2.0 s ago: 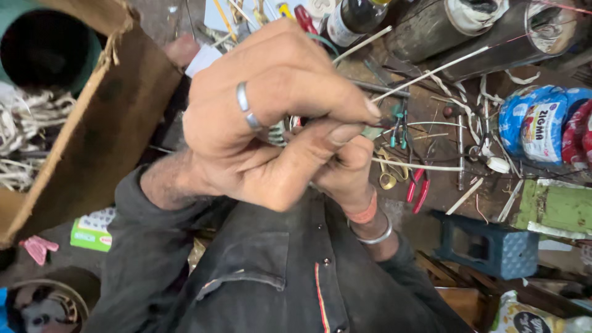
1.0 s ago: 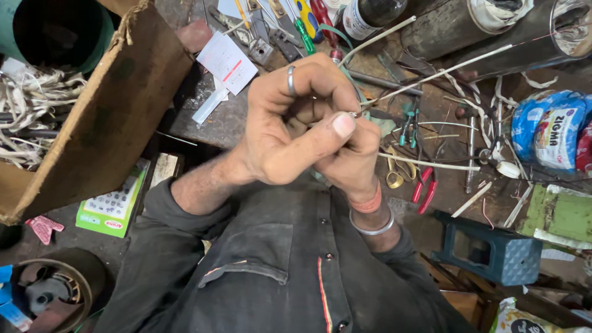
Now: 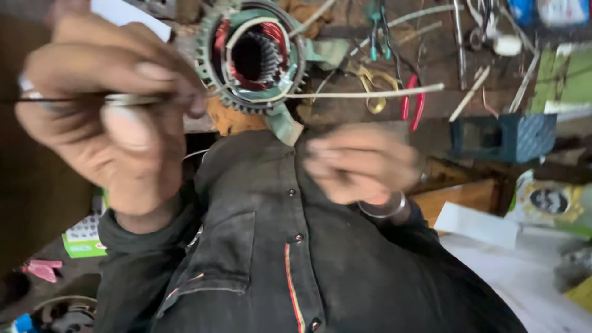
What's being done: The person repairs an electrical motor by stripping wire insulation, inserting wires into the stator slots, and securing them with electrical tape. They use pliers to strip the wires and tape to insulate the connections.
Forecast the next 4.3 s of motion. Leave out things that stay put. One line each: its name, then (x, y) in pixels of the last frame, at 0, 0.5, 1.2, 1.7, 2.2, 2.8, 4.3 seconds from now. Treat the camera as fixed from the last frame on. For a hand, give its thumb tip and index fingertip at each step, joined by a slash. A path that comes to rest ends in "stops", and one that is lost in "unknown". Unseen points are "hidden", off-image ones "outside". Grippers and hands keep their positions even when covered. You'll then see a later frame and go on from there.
black electrical tape roll: hidden hidden hidden (488, 50) (369, 126) (351, 124) (343, 138)
white-sleeved copper lead wire: (365, 94) (314, 108) (412, 52) (412, 57) (385, 105) stops
white-sleeved copper lead wire: (139, 98) (214, 85) (214, 85) (214, 85) hidden hidden hidden
left hand: (150, 139)/(152, 75) (202, 140)/(188, 127) (407, 75)/(417, 56) (417, 70)/(422, 41) (368, 158)/(341, 125) (367, 142)/(333, 109) (338, 149)/(333, 140)
right hand: (316, 161)/(327, 149) (355, 93)/(360, 89) (463, 26)/(476, 17) (501, 28)/(490, 41) (390, 141)/(378, 134) (375, 127)/(355, 124) (358, 150)/(349, 140)

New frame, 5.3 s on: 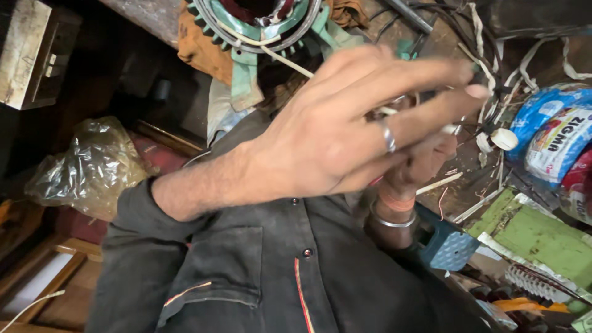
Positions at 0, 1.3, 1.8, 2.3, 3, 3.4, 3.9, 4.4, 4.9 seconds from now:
black electrical tape roll: hidden (397, 156) (396, 151) (422, 112) (399, 162) (407, 103) (399, 161) (395, 117) (366, 146)
white-sleeved copper lead wire: (301, 70) (277, 81) (278, 74) (279, 77) (288, 82) (288, 89) (288, 85) (298, 104) (278, 111)
left hand: (419, 142)/(464, 98) (381, 146)/(412, 127) (386, 142)/(406, 122) (378, 145)/(393, 124) (380, 157)/(409, 125) (405, 140)/(417, 73) (385, 188)/(421, 121) (388, 177)/(390, 163) (344, 173)/(335, 172)
right hand: (421, 133)/(402, 121) (393, 168)/(393, 153) (409, 167)/(422, 166) (425, 107)/(437, 76) (416, 138)/(424, 125) (408, 129)/(423, 118) (374, 156)/(417, 123) (387, 149)/(398, 145) (380, 167)/(383, 164)

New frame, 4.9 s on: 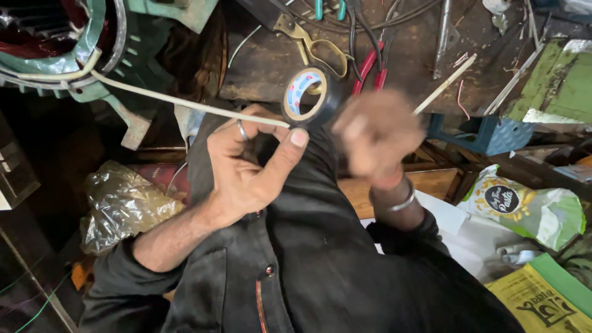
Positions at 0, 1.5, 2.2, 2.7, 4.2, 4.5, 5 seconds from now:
black electrical tape roll: (310, 97) (341, 73) (342, 72) (327, 70) (360, 98) (329, 53) outside
black-handled cutting pliers: (366, 39) (334, 133) (327, 126) (325, 116) (378, 164) (406, 60) (372, 17)
white-sleeved copper lead wire: (194, 105) (212, 69) (208, 71) (206, 84) (208, 67) (230, 80) (230, 80)
left hand: (297, 140)/(287, 143) (300, 104)/(302, 99) (298, 111)/(300, 107) (295, 120)/(299, 120) (281, 168)/(279, 148) (252, 139)/(240, 129) (222, 166)/(211, 163)
right hand: (346, 107)/(348, 102) (347, 160)/(324, 124) (340, 158)/(318, 133) (325, 144)/(315, 156) (383, 203)/(384, 219) (393, 131)/(384, 136) (362, 31)/(373, 9)

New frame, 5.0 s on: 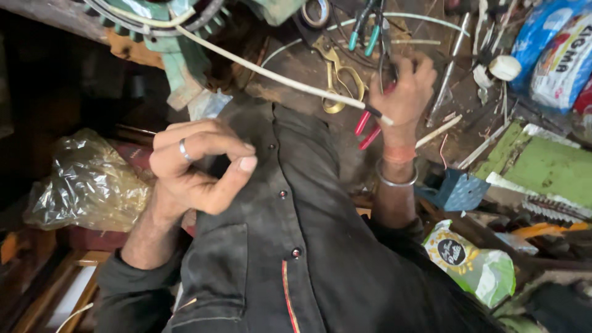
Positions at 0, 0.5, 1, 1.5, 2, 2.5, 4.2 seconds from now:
black electrical tape roll: (315, 11) (329, 0) (412, 54) (404, 59) outside outside hidden
black-handled cutting pliers: (387, 65) hidden hidden hidden hidden (379, 42) (379, 42)
left hand: (244, 154)/(236, 148) (189, 158)/(186, 147) (394, 118)/(380, 35) (355, 81)/(353, 1) outside unknown
right hand: (376, 74)/(389, 59) (321, 35)/(324, 17) (396, 87)/(405, 84) (412, 100)/(427, 37) (354, 51)/outside outside outside

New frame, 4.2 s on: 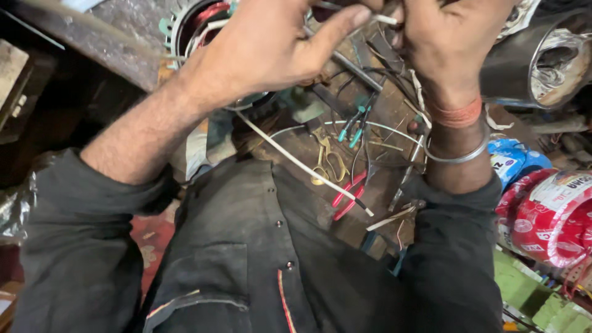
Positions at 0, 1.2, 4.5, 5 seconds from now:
black electrical tape roll: hidden hidden (383, 139) (385, 152)
white-sleeved copper lead wire: (379, 19) (391, 14) (336, 123) (336, 123)
left hand: (357, 22)/(360, 3) (377, 17)/(379, 8) unknown
right hand: outside/(409, 13) (401, 52)/(403, 49) (373, 122)/(378, 116) (316, 131)/(324, 120)

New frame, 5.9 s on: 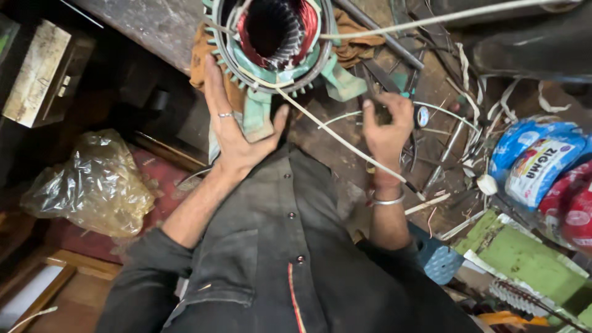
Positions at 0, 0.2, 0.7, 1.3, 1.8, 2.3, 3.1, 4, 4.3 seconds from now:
green motor stator with copper windings: (272, 33) (278, 36) (269, 8) (277, 19) (269, 10) (271, 45) (283, 42) (270, 55) (270, 55)
white-sleeved copper lead wire: (347, 144) (347, 144) (347, 144) (292, 125) (306, 139) (256, 136) (256, 136) (263, 91) (261, 66)
white-sleeved copper lead wire: hidden hidden (324, 153) (324, 153) (324, 153) (324, 153) (389, 62) (389, 96) (389, 96)
left hand: (287, 119)/(210, 71) (276, 116)/(211, 59) (161, 47)/(140, 4) (291, 57)/(291, 44) (285, 53)/(299, 47) (239, 77)/(247, 60) (262, 92)/(275, 76) (204, 48)/(189, 47) (307, 157)/(302, 138)
right hand: (367, 104)/(375, 96) (367, 85)/(368, 74) (270, 124)/(264, 103) outside outside (363, 22)/(358, 42) (422, 105)/(362, 72) (316, 126)/(311, 114) (308, 108)/(301, 90)

